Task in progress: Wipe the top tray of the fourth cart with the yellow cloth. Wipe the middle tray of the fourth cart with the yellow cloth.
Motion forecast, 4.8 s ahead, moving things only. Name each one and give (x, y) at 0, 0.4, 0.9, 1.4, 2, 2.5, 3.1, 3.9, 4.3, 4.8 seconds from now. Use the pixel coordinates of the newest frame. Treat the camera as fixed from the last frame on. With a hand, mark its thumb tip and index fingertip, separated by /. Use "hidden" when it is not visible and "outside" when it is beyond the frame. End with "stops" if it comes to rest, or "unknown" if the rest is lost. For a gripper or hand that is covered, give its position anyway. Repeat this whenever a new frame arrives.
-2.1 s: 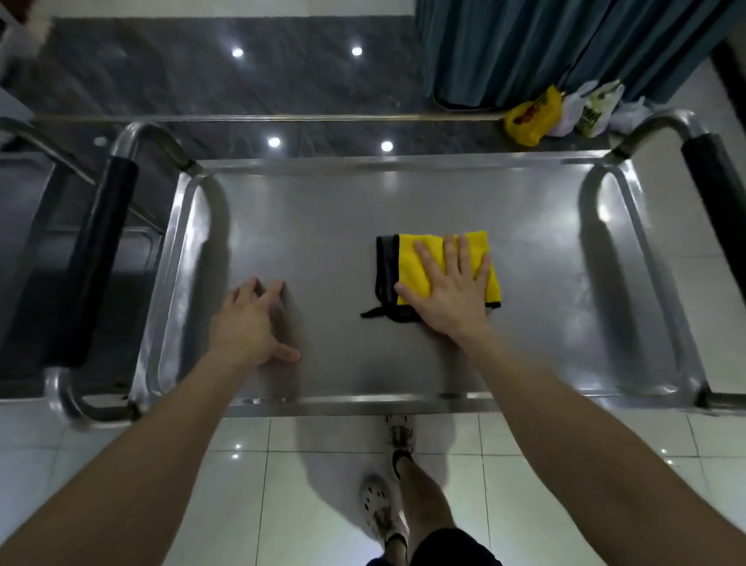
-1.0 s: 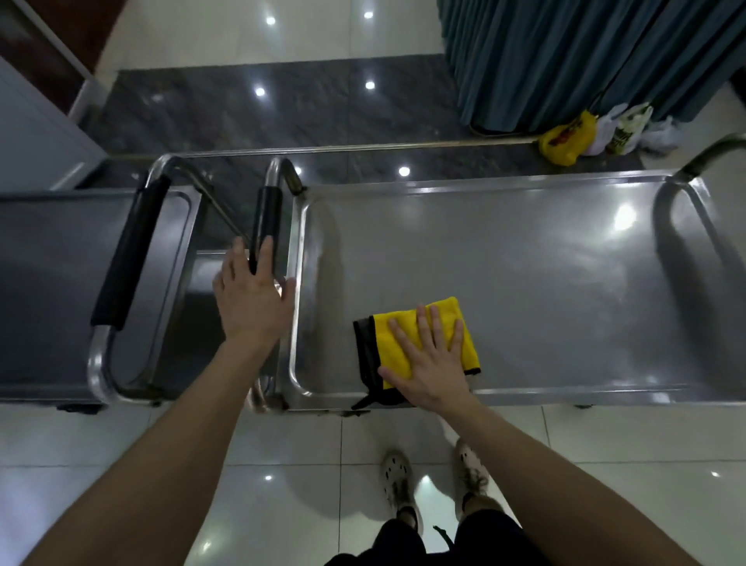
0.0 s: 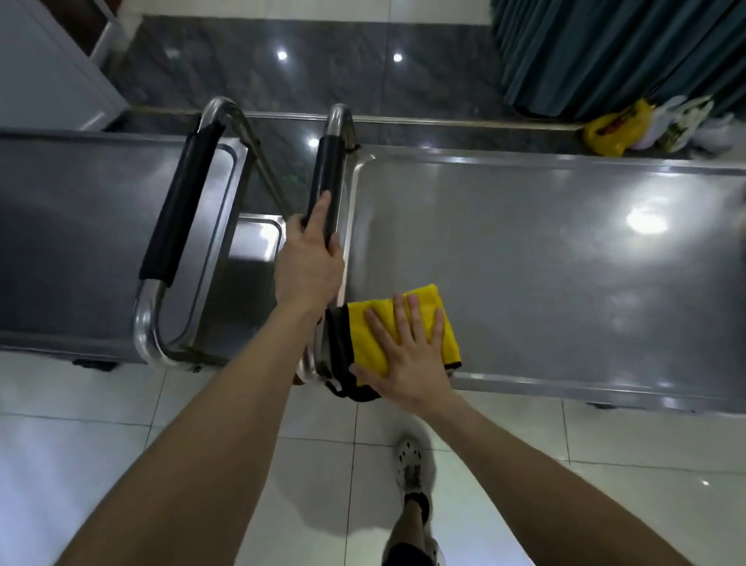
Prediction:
yellow cloth with black trim: (392, 338) (405, 349) (426, 504) (396, 484) (408, 381) (412, 376) (451, 338) (460, 342) (404, 308) (432, 349)
left hand: (335, 234)/(324, 191) (410, 388)/(394, 347) (393, 480)/(389, 470) (368, 468)/(356, 434) (387, 367)/(375, 347) (359, 363)/(341, 350) (346, 348)/(344, 360) (347, 350)/(348, 366) (344, 352)/(339, 364) (345, 350)/(347, 362)
right hand: (355, 367)/(373, 311) (438, 391)/(414, 351) (457, 487)/(459, 472) (437, 482)/(444, 474) (436, 389)/(450, 369) (388, 380)/(400, 350) (420, 339)/(440, 310) (434, 346)/(449, 315) (377, 317)/(390, 288) (407, 358)/(416, 325)

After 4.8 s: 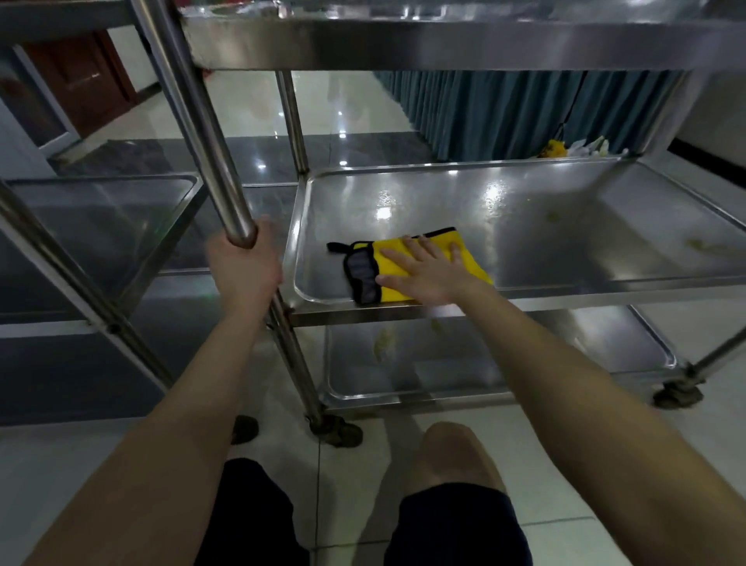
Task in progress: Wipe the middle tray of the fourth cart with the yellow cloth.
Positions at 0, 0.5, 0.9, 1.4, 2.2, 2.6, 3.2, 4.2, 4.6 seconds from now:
yellow cloth with black trim: (414, 267) (422, 226) (346, 259) (492, 255) (394, 244) (431, 244) (552, 248) (448, 267) (513, 264)
left hand: (264, 216)/(269, 243) (262, 223)/(263, 255) (260, 216)/(260, 247) (263, 220)/(261, 247) (260, 223)/(266, 242) (257, 224)/(262, 248) (261, 222)/(265, 247) (337, 284)/(326, 279) (424, 249)/(423, 254)
right hand: (378, 276)/(384, 246) (378, 225)/(400, 205) (301, 266)/(311, 240) (456, 259)/(459, 233) (364, 254)/(363, 229) (391, 244)/(411, 224) (514, 249)/(527, 226) (410, 273)/(420, 243) (487, 271)/(485, 243)

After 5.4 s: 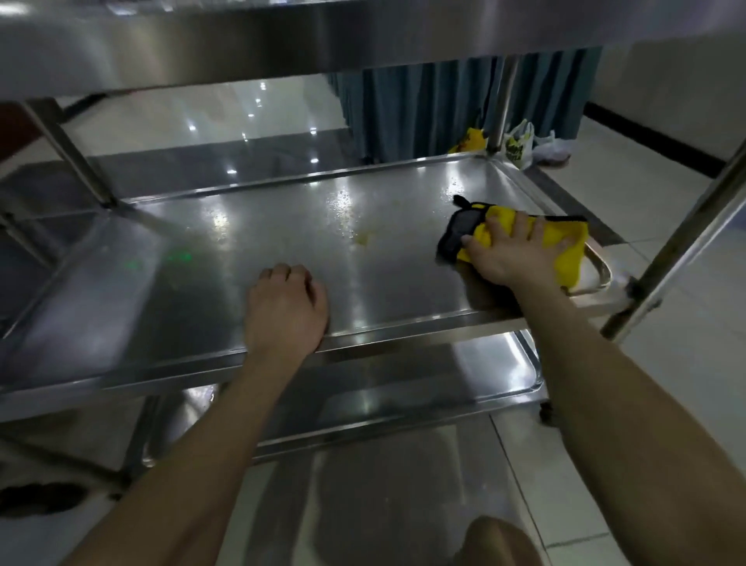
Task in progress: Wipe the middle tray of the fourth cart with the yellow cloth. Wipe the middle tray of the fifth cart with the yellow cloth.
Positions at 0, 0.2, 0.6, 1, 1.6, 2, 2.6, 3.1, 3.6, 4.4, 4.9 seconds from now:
yellow cloth with black trim: (515, 243) (375, 245) (489, 244) (403, 235) (522, 249) (426, 283) (372, 256) (354, 270) (192, 316) (266, 349) hidden
left hand: (306, 282)/(299, 286) (299, 287)/(300, 291) (292, 293)/(298, 296) (299, 294)/(298, 300) (297, 291)/(298, 295) (294, 294)/(296, 294) (288, 287)/(293, 287) (92, 336)/(101, 335) (89, 337)/(104, 331) (191, 359)/(190, 294) unknown
right hand: (466, 235)/(490, 220) (335, 255)/(348, 228) (455, 249)/(459, 222) (355, 241)/(375, 216) (476, 247)/(492, 224) (396, 300)/(395, 260) (331, 270)/(340, 239) (311, 283)/(323, 246) (141, 346)/(162, 300) (264, 331)/(276, 307) unknown

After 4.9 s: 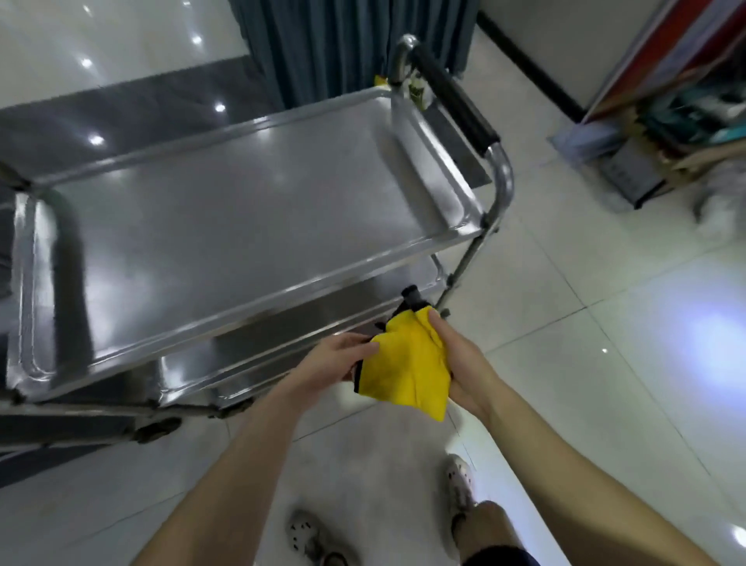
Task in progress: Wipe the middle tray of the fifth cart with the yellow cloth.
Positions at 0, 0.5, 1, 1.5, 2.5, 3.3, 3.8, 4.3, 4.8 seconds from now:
yellow cloth with black trim: (404, 358) (593, 262) (581, 112) (488, 21) outside (288, 51) (313, 105) (331, 183) (335, 202)
left hand: (377, 343)/(375, 340) (562, 242)/(569, 242) (559, 103)/(560, 99) (468, 14)/(466, 19) outside/(268, 12) (294, 55)/(304, 73) (335, 107)/(340, 104) (347, 174)/(359, 187) (384, 153)/(400, 149)
right hand: (426, 316)/(407, 325) (609, 268)/(596, 245) (603, 67)/(600, 87) outside outside (261, 37)/(250, 61) (288, 109)/(281, 126) (306, 184)/(309, 194) (350, 186)/(354, 211)

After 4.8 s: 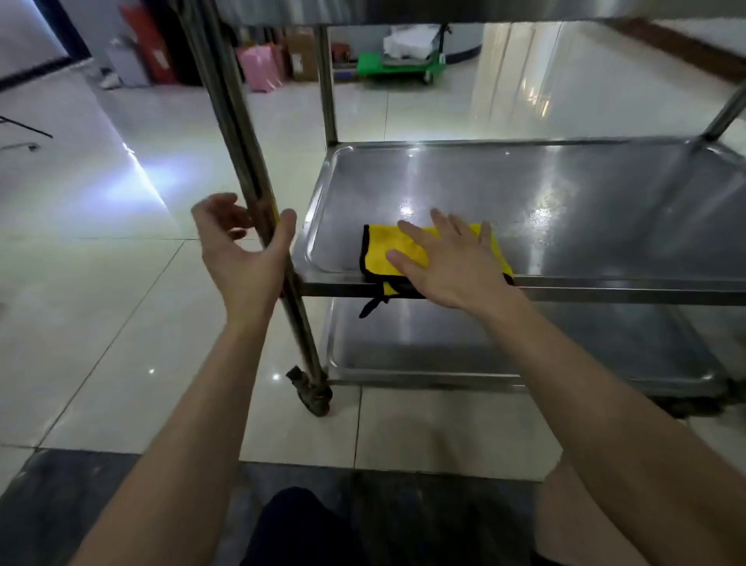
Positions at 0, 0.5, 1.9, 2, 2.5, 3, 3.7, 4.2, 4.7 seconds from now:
yellow cloth with black trim: (434, 257) (452, 232) (462, 214) (448, 198) (340, 210) (426, 267) (514, 264) (475, 169) (481, 237)
left hand: (291, 214)/(247, 212) (280, 208)/(272, 244) (278, 215)/(271, 240) (277, 216)/(269, 246) (275, 211)/(269, 246) (279, 211)/(276, 234) (415, 243)/(402, 238) (420, 247)/(406, 235) (409, 248)/(405, 244)
right hand: (393, 256)/(406, 228) (401, 237)/(416, 212) (417, 211)/(430, 193) (404, 196)/(419, 181) (293, 212)/(301, 199) (388, 273)/(382, 250) (473, 268)/(465, 242) (439, 168)/(444, 157) (441, 239)/(437, 216)

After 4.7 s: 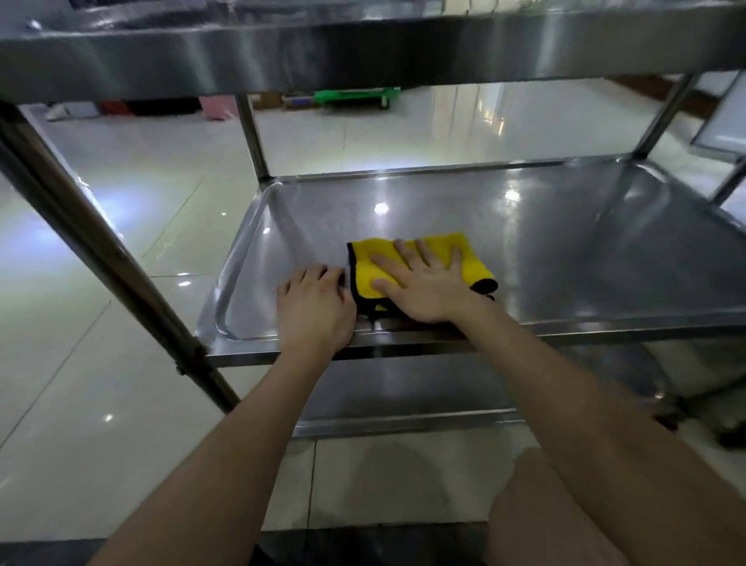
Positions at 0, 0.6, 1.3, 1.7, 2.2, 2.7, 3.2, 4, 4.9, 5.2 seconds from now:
yellow cloth with black trim: (418, 272) (486, 294) (569, 249) (498, 197) (579, 283) (657, 281) (646, 202) (694, 233) (697, 276) (634, 295)
left hand: (340, 289)/(340, 284) (345, 283)/(341, 280) (472, 274)/(453, 261) (479, 272)/(458, 257) (464, 279)/(450, 266) (565, 274)/(546, 257) (574, 274)/(547, 255) (569, 274)/(545, 256) (568, 258)/(549, 248) (566, 259)/(538, 266)
right hand: (374, 277)/(374, 251) (444, 300)/(446, 270) (526, 249)/(521, 226) (464, 197)/(464, 184) (545, 293)/(526, 263) (618, 286)/(601, 256) (609, 196)/(605, 185) (656, 233)/(646, 213) (651, 279)/(635, 251) (645, 270)/(625, 247)

